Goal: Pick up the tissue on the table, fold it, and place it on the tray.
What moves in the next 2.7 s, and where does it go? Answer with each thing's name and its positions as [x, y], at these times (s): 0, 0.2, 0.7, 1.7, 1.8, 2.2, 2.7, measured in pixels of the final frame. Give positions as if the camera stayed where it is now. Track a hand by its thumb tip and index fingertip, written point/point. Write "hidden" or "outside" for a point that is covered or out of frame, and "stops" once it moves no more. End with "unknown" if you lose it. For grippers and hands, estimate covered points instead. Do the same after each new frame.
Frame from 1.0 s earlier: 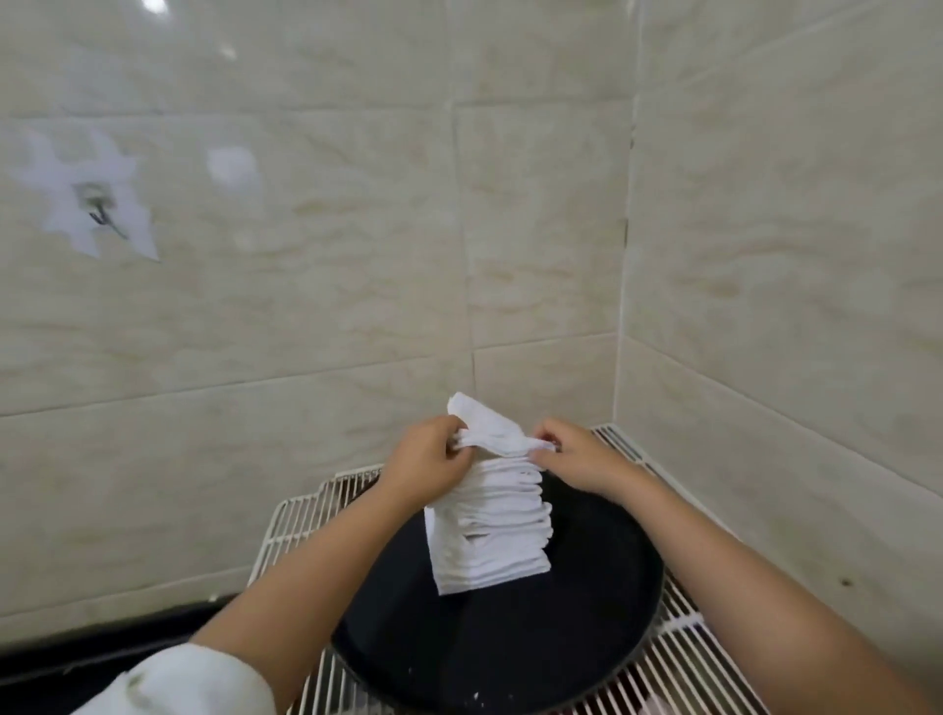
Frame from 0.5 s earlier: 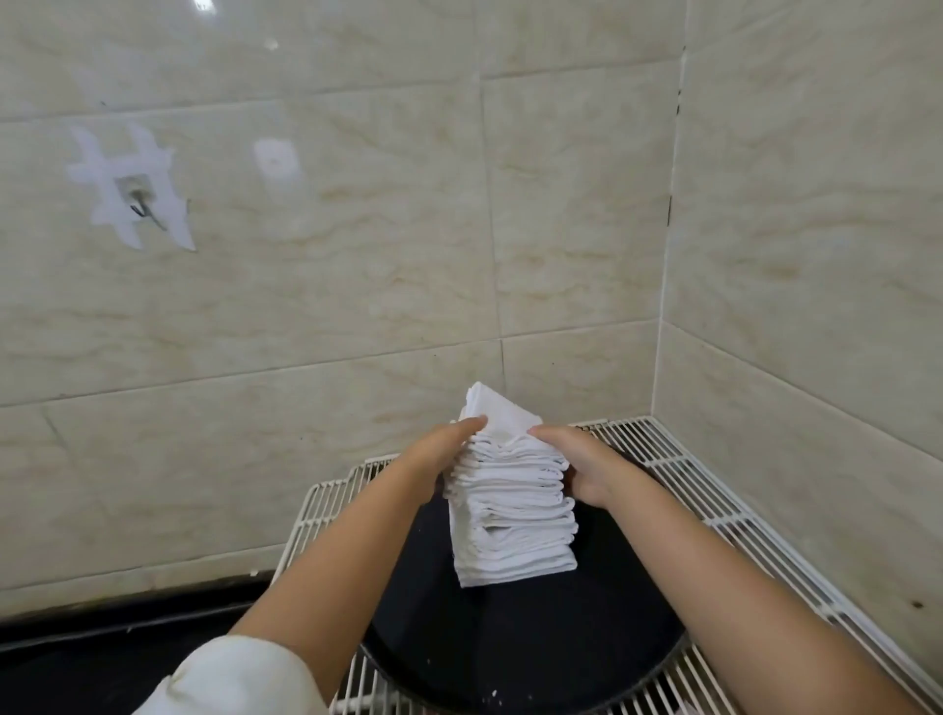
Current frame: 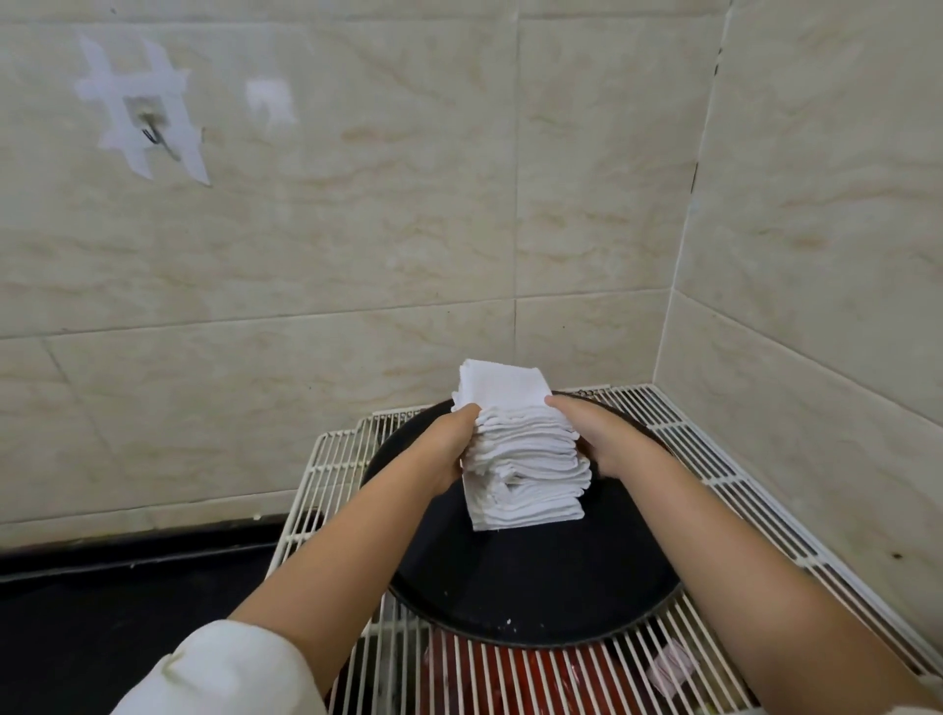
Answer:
folded white tissue: [502, 386] [500, 380] [513, 390] [514, 383] [514, 383] [495, 413] [510, 400]
stack of folded white tissues: [523, 466] [520, 463] [525, 466] [517, 466] [517, 466] [517, 486] [525, 475]
left hand: [476, 419]/[497, 427] [480, 410]/[491, 421] [486, 408]/[497, 424] [452, 417]/[431, 386] [481, 399]/[456, 349] [500, 482]/[489, 438] [500, 511]/[506, 488]
right hand: [537, 398]/[533, 417] [527, 399]/[518, 418] [542, 403]/[537, 424] [563, 398]/[556, 382] [546, 405]/[539, 387] [549, 459]/[523, 429] [545, 479]/[541, 414]

